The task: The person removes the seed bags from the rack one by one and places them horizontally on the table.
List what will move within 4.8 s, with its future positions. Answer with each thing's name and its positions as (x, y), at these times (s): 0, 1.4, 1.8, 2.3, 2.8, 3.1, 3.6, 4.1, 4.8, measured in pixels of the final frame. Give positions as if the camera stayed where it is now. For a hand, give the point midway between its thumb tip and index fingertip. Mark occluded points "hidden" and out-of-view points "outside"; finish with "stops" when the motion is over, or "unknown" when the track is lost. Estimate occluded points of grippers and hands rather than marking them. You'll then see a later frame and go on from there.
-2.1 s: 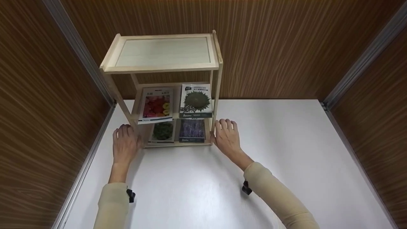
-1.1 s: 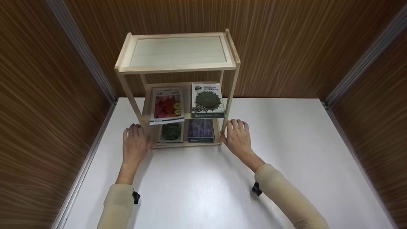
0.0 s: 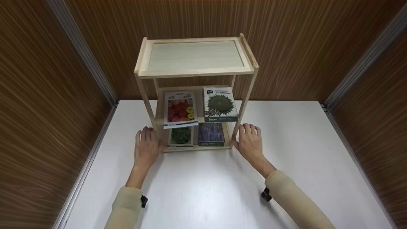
left hand: (160, 134) (161, 134) (161, 135) (161, 135) (161, 134) (161, 135) (161, 135) (162, 136) (165, 142)
right hand: (240, 129) (240, 130) (240, 130) (240, 130) (240, 130) (240, 130) (240, 130) (239, 132) (226, 137)

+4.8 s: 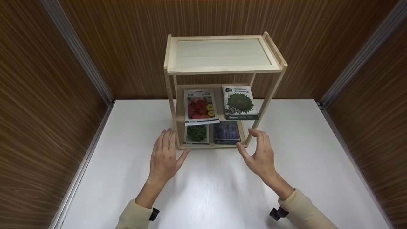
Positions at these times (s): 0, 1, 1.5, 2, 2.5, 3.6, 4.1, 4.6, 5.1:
seed bag with red and yellow flowers: (201, 107) (201, 107) (201, 107) (201, 107) (201, 106) (201, 111) (202, 115) (202, 120) (201, 125)
left hand: (186, 138) (179, 133) (181, 128) (186, 125) (188, 122) (189, 125) (189, 129) (188, 134) (187, 139)
right hand: (247, 136) (241, 128) (232, 124) (224, 120) (222, 118) (222, 126) (223, 129) (224, 125) (222, 123)

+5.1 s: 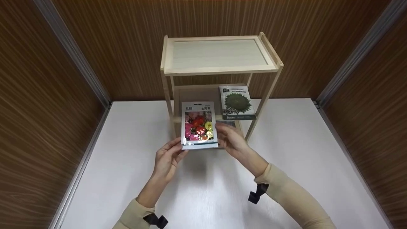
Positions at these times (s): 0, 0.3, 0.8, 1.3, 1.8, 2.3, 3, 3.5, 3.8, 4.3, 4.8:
seed bag with red and yellow flowers: (199, 125) (199, 128) (200, 130) (201, 134) (200, 139) (198, 147) (192, 158) (185, 164) (180, 167) (170, 170) (161, 173)
left hand: (185, 140) (185, 142) (186, 137) (187, 137) (188, 141) (186, 150) (180, 161) (173, 167) (168, 169) (159, 172) (150, 174)
right hand: (220, 123) (218, 124) (218, 126) (219, 129) (220, 134) (217, 143) (211, 154) (203, 161) (198, 163) (188, 167) (179, 170)

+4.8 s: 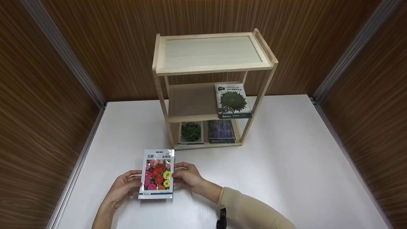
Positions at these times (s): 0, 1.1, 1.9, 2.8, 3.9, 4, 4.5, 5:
seed bag with red and yellow flowers: (157, 174) (145, 178) (142, 178) stops
left hand: (147, 175) (135, 180) (131, 180) (137, 168) (183, 148) (188, 146) (204, 136) (219, 128)
right hand: (176, 170) (165, 173) (162, 175) (180, 163) (219, 149) (223, 147) (237, 134) (243, 123)

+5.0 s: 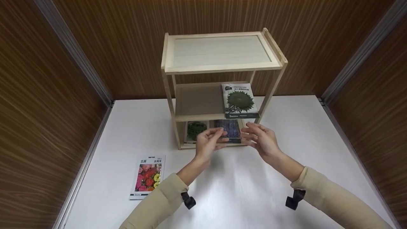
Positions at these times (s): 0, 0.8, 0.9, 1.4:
left hand: (226, 128) (232, 116) stops

